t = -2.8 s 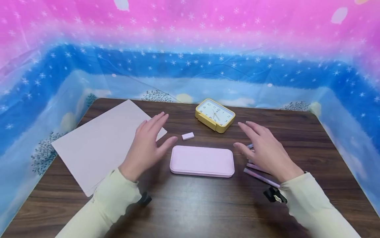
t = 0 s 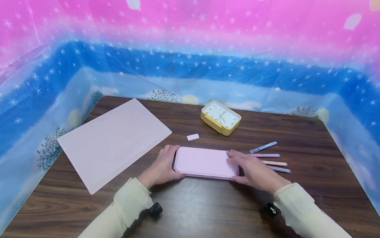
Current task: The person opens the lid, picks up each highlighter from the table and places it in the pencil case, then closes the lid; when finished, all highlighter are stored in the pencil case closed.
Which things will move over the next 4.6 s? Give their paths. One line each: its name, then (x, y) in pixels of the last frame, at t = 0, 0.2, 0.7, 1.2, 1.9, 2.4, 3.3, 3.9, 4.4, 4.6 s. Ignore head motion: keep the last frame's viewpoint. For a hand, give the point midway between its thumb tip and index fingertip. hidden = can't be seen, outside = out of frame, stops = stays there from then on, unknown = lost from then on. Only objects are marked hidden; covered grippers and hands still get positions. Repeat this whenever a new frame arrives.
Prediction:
pink pencil case: (206, 163) (206, 163) (207, 162) (206, 162) (207, 162) (208, 159) (208, 154) stops
right hand: (223, 167) (223, 169) (222, 165) (223, 165) (227, 152) (234, 142) (231, 130) (246, 132) (275, 140) (275, 140)

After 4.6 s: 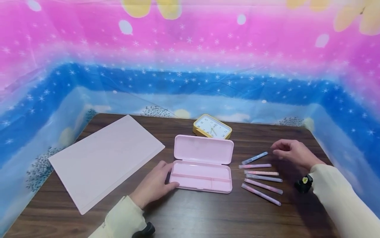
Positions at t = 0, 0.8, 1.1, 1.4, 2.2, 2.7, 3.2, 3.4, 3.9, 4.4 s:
blue highlighter: (255, 158) (255, 158) (255, 157) (259, 152) (238, 144) (208, 162) (204, 173) stops
right hand: (265, 149) (256, 152) (259, 153) (265, 151) (245, 146) (218, 161) (212, 171) (212, 171) (217, 165) (237, 156)

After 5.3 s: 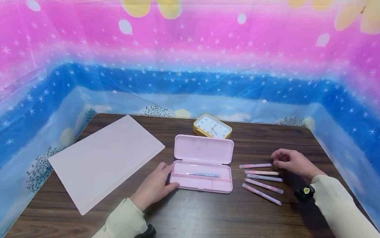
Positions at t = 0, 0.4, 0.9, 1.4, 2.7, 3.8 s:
pink and purple highlighter: (256, 165) (256, 165) (255, 164) (259, 158) (217, 159) (208, 167)
right hand: (264, 158) (260, 162) (261, 163) (267, 159) (226, 158) (217, 165)

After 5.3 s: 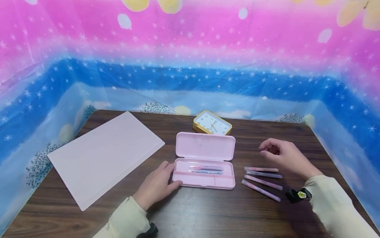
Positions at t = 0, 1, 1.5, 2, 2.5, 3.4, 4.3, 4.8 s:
peach highlighter: (261, 169) (261, 169) (261, 169) (261, 167) (260, 157) (219, 152) (207, 168) (207, 168)
right hand: (253, 150) (269, 164) (266, 166) (266, 166) (267, 159) (229, 153) (217, 163) (220, 161)

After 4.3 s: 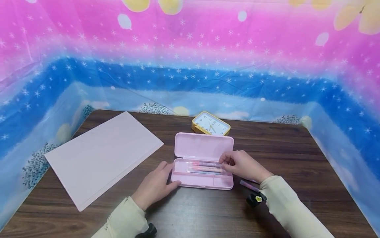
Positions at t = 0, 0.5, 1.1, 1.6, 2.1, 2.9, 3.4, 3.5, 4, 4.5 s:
lavender-gray highlighter: (262, 175) (262, 175) (262, 175) (262, 175) (262, 174) (259, 170) (227, 166) (220, 165) (207, 170) (206, 170)
right hand: (216, 164) (219, 162) (246, 160) (266, 164) (267, 173) (265, 171) (236, 167) (230, 166) (214, 167) (214, 165)

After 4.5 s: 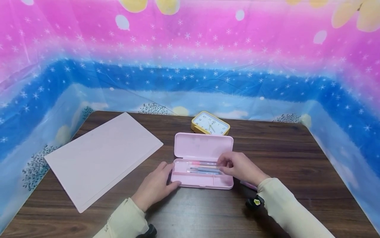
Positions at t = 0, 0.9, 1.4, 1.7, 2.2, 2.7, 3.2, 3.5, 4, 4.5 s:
pink highlighter: (261, 181) (261, 181) (261, 181) (262, 181) (264, 178) (249, 165) (212, 167) (199, 173) (194, 179) (194, 182)
right hand: (214, 165) (254, 167) (270, 181) (269, 183) (271, 181) (258, 170) (224, 168) (211, 173) (204, 178) (206, 178)

